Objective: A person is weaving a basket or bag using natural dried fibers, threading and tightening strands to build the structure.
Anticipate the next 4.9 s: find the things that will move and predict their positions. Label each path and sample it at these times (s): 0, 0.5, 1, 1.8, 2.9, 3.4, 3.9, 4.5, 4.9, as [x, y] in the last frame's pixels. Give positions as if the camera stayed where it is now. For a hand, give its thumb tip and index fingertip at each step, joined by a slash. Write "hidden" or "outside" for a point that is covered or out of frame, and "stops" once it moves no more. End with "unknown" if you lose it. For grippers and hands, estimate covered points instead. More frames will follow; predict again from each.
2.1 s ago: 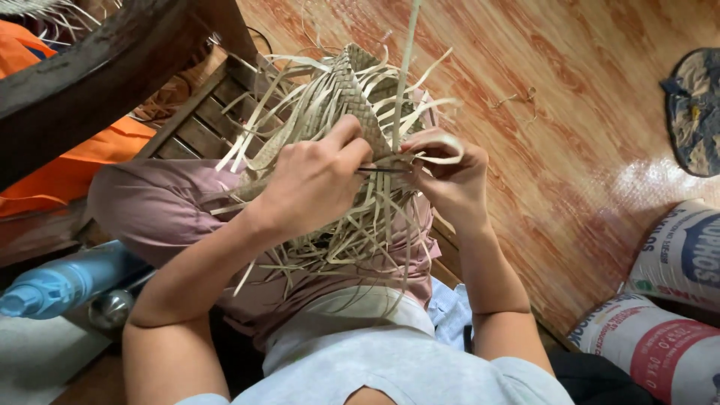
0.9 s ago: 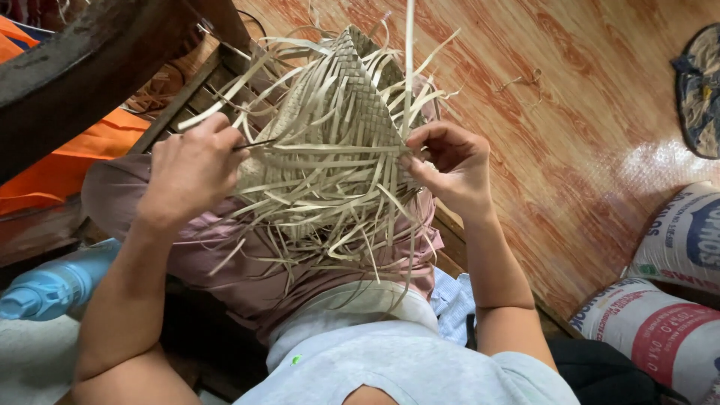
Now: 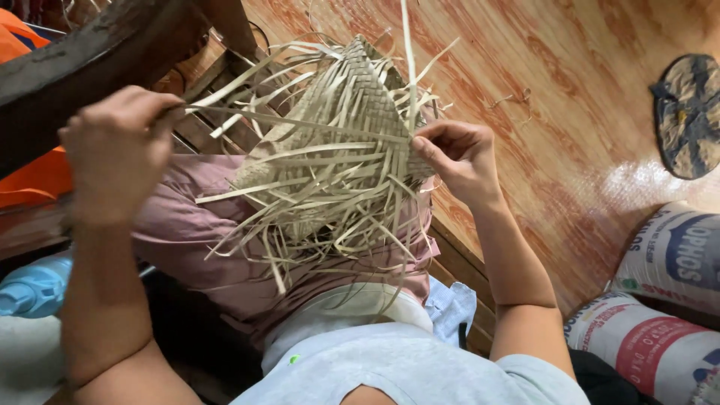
partly woven straw bag: [338, 152] [322, 144] [321, 132] [313, 151] [323, 146] [330, 143] [325, 140] [323, 143] [338, 138]
thin metal weaving tool: [174, 109] [136, 150] [271, 239] [388, 136] [378, 144] [371, 151] [379, 148] [378, 148] [401, 157]
left hand: [173, 114]/[178, 103] [195, 144]/[197, 131] [324, 292]/[317, 287] [391, 140]/[389, 134] [352, 136]/[368, 141] [374, 148]/[383, 149] [367, 141]/[377, 147] [370, 143]/[379, 146] [402, 147]/[407, 151]
right hand: [413, 147]/[413, 141] [410, 138]/[422, 97] [393, 138]/[380, 129] [396, 142]/[409, 135] [410, 142]/[430, 138] [414, 149]/[429, 140] [400, 156]/[413, 149] [505, 139]/[504, 162] [612, 147]/[633, 119]

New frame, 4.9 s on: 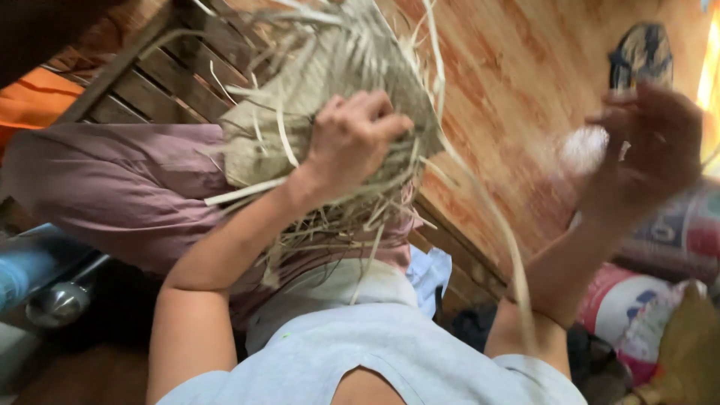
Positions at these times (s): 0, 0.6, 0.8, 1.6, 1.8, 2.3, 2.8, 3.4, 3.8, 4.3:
partly woven straw bag: [326, 107] [343, 108] [346, 106] [328, 117] [328, 116] [319, 117] [316, 119] [329, 116] [329, 120] [322, 119]
thin metal weaving tool: [396, 130] [406, 135] [408, 137] [402, 134] [399, 132] [397, 135] [394, 139] [326, 124] [330, 132] hidden
left hand: [397, 119]/[403, 124] [403, 128]/[408, 133] [396, 127]/[404, 131] [403, 126]/[403, 138] [401, 125]/[400, 137] [399, 129]/[397, 137] [389, 135]/[391, 141] [325, 128]/[309, 74] [324, 136]/[309, 88] [374, 110]/[365, 102]
right hand: [613, 127]/[644, 101] [535, 136]/[545, 135] [653, 156]/[655, 177] [425, 139]/[429, 134] [425, 137]/[429, 136] [415, 145]/[419, 143] [411, 150]/[413, 145] [417, 147]/[418, 139] [427, 165]/[428, 154] [414, 163]/[411, 154]

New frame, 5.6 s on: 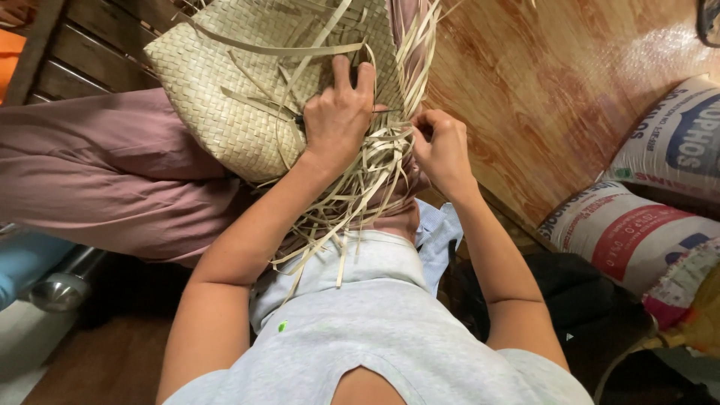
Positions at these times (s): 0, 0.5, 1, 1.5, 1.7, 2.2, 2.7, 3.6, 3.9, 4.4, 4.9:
partly woven straw bag: [281, 81] [280, 80] [283, 77] [290, 81] [285, 79] [281, 81] [243, 148] [198, 170] [195, 168] [213, 129] [252, 108]
thin metal weaving tool: [369, 110] [370, 110] [374, 110] [319, 116] [281, 109] [231, 130] [327, 206] [272, 222] [260, 217] [286, 174] [330, 166]
left hand: [376, 102]/[358, 67] [377, 102]/[358, 69] [381, 103]/[360, 75] [333, 95]/[306, 60] [289, 92]/[263, 65] [239, 98]/[219, 77] [332, 172]/[303, 140] [251, 174]/[217, 147] [242, 184]/[228, 181] [275, 149]/[262, 142] [327, 128]/[318, 127]
right hand: [410, 131]/[414, 129] [407, 136]/[404, 125] [407, 131]/[409, 124] [404, 143]/[414, 131] [437, 129]/[428, 123] [394, 133]/[393, 115] [364, 177]/[358, 159] [280, 172]/[281, 163] [290, 185]/[281, 165] [344, 154]/[322, 135] [362, 124]/[371, 116]

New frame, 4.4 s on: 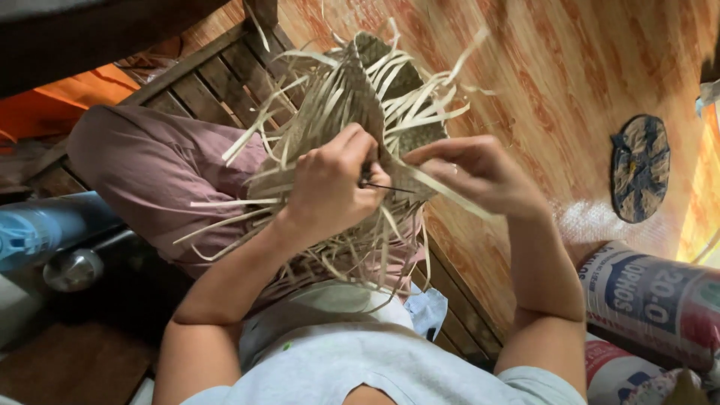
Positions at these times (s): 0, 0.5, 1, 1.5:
partly woven straw bag: [349, 144] [365, 145] [382, 149] [395, 143]
thin metal weaving tool: [377, 186] [405, 188] [267, 134] [244, 143]
left hand: [375, 169]/[372, 160] [411, 165]/[408, 161] [264, 136]/[253, 130] [246, 149]/[243, 148]
right hand: [429, 172]/[414, 162] [426, 173]/[433, 169] [458, 186]/[466, 167] [465, 180]/[468, 168]

